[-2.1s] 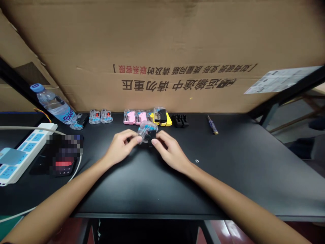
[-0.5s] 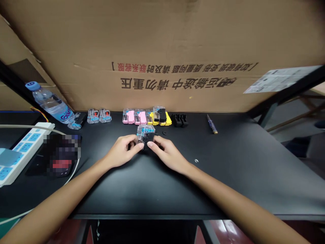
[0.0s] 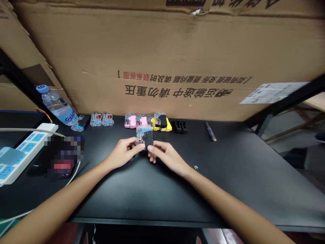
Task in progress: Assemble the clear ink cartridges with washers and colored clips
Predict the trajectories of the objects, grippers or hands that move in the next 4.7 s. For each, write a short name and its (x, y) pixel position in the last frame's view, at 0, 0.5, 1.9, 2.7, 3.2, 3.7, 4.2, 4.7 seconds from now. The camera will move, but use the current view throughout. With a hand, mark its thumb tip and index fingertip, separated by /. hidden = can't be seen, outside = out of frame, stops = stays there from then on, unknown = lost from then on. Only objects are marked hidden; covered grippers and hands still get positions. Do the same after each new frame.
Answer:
clear cartridge with black clip: (145, 137) (149, 120) stops
clear cartridge: (108, 119) (108, 119) (139, 148) (133, 134) stops
black plastic clip: (178, 126) (178, 126) (178, 125) (150, 152) (150, 151) (149, 157) (150, 156) (151, 159)
left hand: (144, 144)/(141, 150) (133, 138)/(135, 131) (141, 152)/(143, 155) (147, 164)/(147, 146) (150, 162)/(147, 146) (148, 163)/(146, 151) (148, 162)/(146, 151) (147, 161)/(148, 153)
right hand: (147, 145)/(151, 154) (155, 127)/(152, 129) (176, 128)/(178, 128) (149, 147)/(150, 151) (156, 143)/(155, 146) (158, 141)/(157, 140) (160, 146)/(157, 148) (150, 153)/(147, 149)

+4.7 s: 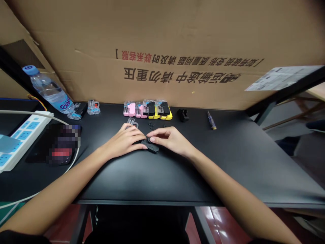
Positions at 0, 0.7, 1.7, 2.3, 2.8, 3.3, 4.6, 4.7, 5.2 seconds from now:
clear cartridge: (133, 123) (133, 123) (137, 134) (137, 138) (137, 141) (137, 140) (143, 132) stops
black plastic clip: (151, 146) (150, 145) (153, 140) (152, 141) (150, 145) (148, 146) (153, 131) (153, 131) (151, 132)
left hand: (147, 148)/(148, 141) (148, 147)/(146, 140) (134, 128)/(136, 128) (137, 148)/(141, 132) (141, 154)/(145, 130) (141, 154)/(143, 130) (145, 129)/(138, 131) (145, 130)/(138, 131) (148, 134)/(142, 134)
right hand: (150, 140)/(147, 137) (146, 139)/(148, 133) (151, 145)/(148, 136) (152, 146)/(148, 138) (149, 150)/(144, 141) (146, 151)/(142, 143) (152, 131)/(152, 136) (151, 131)/(151, 136) (150, 133)/(147, 137)

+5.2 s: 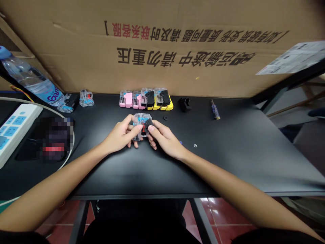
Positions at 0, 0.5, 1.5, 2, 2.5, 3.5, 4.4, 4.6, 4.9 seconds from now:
clear cartridge: (141, 126) (142, 127) (140, 109) (125, 99) (127, 94) stops
clear cartridge: (86, 99) (86, 99) (86, 99) (86, 99) (86, 99) (110, 115) (121, 113) stops
black plastic clip: (149, 125) (149, 125) (151, 113) (132, 102) (135, 97) stops
black plastic clip: (185, 104) (185, 104) (185, 104) (185, 104) (185, 104) (186, 106) (145, 131) (148, 132) (149, 132)
left hand: (145, 126)/(139, 127) (146, 126)/(141, 128) (142, 121)/(137, 127) (130, 106)/(125, 115) (123, 107)/(125, 106) (135, 132)/(136, 129) (134, 126)/(138, 123) (138, 129)/(144, 126) (141, 132)/(145, 128)
right hand: (148, 126)/(145, 130) (148, 126)/(147, 132) (153, 118)/(154, 126) (147, 126)/(143, 129) (146, 129)/(144, 136) (182, 107)/(183, 97) (151, 130)/(148, 123) (165, 114)/(161, 113) (162, 118)/(154, 114)

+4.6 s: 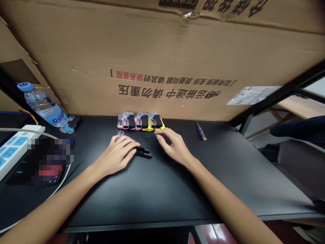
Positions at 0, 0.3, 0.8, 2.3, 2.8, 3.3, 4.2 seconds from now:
clear cartridge: (126, 120) (126, 120) (126, 120) (140, 141) (141, 146) (141, 138) (130, 140)
black plastic clip: (132, 121) (132, 121) (132, 121) (145, 141) hidden hidden (138, 136)
black plastic clip: (144, 152) (144, 153) (130, 162) stops
left hand: (135, 150)/(140, 146) (137, 153)/(141, 149) (128, 128)/(126, 113) (141, 149)/(148, 127) (142, 148)/(155, 132) (143, 143)/(143, 124) (140, 147)/(137, 126)
right hand: (158, 136)/(155, 135) (156, 139)/(149, 135) (148, 145)/(146, 144) (145, 144)/(145, 143) (146, 142)/(150, 131) (159, 123)/(156, 123) (164, 131)/(160, 134)

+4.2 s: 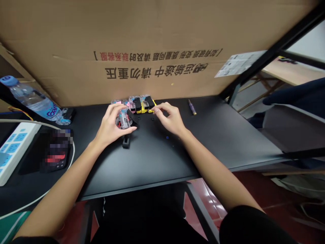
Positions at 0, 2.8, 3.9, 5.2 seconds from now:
clear cartridge: (123, 119) (124, 124) (136, 124) (145, 124)
black plastic clip: (131, 116) (131, 121) (145, 126) (155, 123)
left hand: (135, 128)/(129, 108) (136, 134)/(121, 105) (142, 132)/(139, 105) (76, 114)/(72, 112)
right hand: (155, 110)/(152, 113) (184, 110)/(179, 113) (138, 120)/(136, 119) (150, 120)/(145, 116)

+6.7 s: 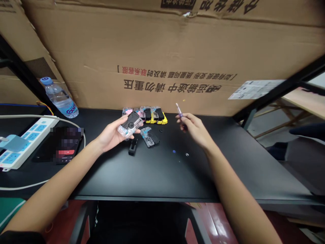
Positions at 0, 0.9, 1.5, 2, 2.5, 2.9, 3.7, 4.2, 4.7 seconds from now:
clear cartridge: (147, 137) (147, 137) (147, 137) (147, 137) (147, 137) (147, 137) (147, 137) (147, 136) (155, 133)
black plastic clip: (154, 137) (154, 137) (154, 137) (154, 137) (154, 137) (154, 137) (154, 137) (155, 140) (163, 134)
clear cartridge with black clip: (131, 125) (145, 128) (145, 126) (144, 125) (122, 113) (131, 126) (114, 116) (114, 118) (132, 125)
small purple screwdriver: (181, 117) (147, 143) (143, 143) (142, 145) (176, 124) (175, 123) (178, 128) (154, 141) (164, 135)
left hand: (128, 117)/(137, 116) (145, 130)/(145, 117) (146, 129)/(146, 116) (146, 128)/(144, 114) (122, 112)/(120, 99) (133, 123)/(132, 111) (115, 117)/(117, 108) (118, 120)/(117, 111) (130, 126)/(132, 111)
right hand: (180, 118)/(176, 118) (144, 139)/(147, 136) (141, 139)/(147, 138) (143, 137)/(145, 139) (169, 124)/(169, 129) (171, 125)/(175, 129) (178, 131)/(178, 132) (150, 145)/(147, 134) (157, 136)/(154, 129)

